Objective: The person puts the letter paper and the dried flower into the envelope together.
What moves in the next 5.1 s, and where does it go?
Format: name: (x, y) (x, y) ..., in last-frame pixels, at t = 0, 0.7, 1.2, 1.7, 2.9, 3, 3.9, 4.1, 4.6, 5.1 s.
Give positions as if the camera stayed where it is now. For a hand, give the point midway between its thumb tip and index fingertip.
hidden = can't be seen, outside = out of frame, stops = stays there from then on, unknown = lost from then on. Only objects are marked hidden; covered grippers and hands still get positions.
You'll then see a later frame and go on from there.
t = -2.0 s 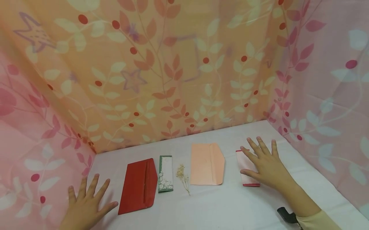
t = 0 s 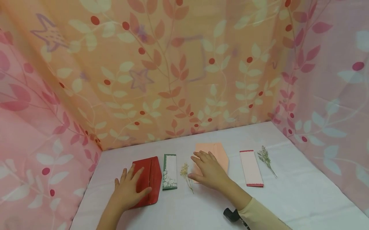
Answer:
green-bordered folded letter paper: (170, 172) (170, 172) (170, 172) (170, 172) (169, 172) (170, 172) (167, 167) (168, 167) (167, 166) (167, 162)
left hand: (145, 179) (149, 182) (149, 186) (152, 189) (150, 189) stops
right hand: (189, 167) (178, 170) (174, 169) (173, 171) (172, 177) (172, 177) (174, 174) (175, 173) (176, 173) (174, 166)

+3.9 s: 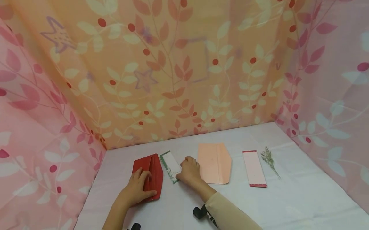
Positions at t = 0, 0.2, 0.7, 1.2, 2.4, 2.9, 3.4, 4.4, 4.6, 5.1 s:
green-bordered folded letter paper: (171, 167) (171, 166) (171, 166) (170, 162) (176, 153) (173, 157) (164, 165) (161, 177) (161, 174) (158, 173)
right hand: (178, 173) (178, 172) (179, 172) (178, 165) (180, 156) (175, 161) (166, 167) (165, 176) (168, 177) (162, 176)

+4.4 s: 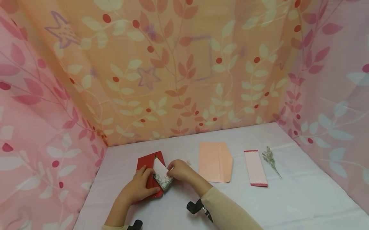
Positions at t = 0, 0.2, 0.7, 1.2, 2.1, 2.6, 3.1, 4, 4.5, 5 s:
green-bordered folded letter paper: (163, 174) (163, 172) (160, 171) (160, 172) (159, 173) (157, 174) (156, 173) (154, 174) (153, 174) hidden
right hand: (167, 174) (169, 175) (163, 174) (163, 174) (162, 175) (159, 174) (158, 172) (154, 173) (152, 173) (151, 174)

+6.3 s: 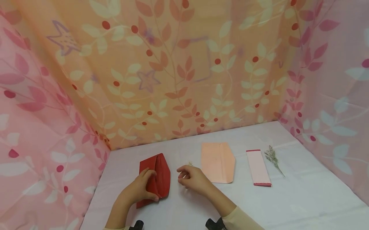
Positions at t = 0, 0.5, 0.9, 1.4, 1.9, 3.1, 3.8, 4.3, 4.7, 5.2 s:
pale yellow dried flower sprig: (188, 167) (188, 167) (188, 167) (187, 174) (179, 178) (181, 168) (176, 170) (178, 166) (181, 164) (175, 162)
right hand: (176, 177) (190, 172) (190, 180) (188, 186) (191, 186) (190, 176) (186, 175) (186, 176) (185, 176) (179, 177)

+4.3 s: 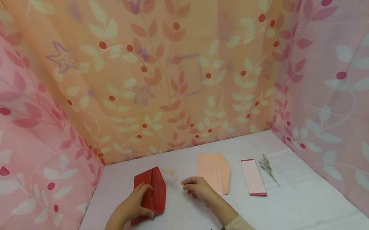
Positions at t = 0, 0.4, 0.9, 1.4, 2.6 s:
pale yellow dried flower sprig: (172, 174) (175, 173) (170, 171) (166, 169) (158, 174)
right hand: (182, 187) (180, 187) (175, 188) (172, 185) (159, 188)

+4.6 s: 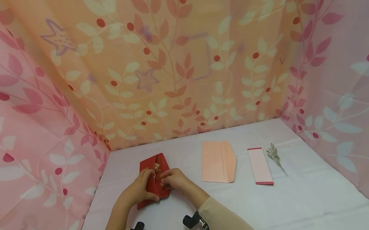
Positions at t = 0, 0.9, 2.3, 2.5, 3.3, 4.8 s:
right hand: (159, 181) (155, 186) (153, 179) (154, 181) (153, 175) (155, 169)

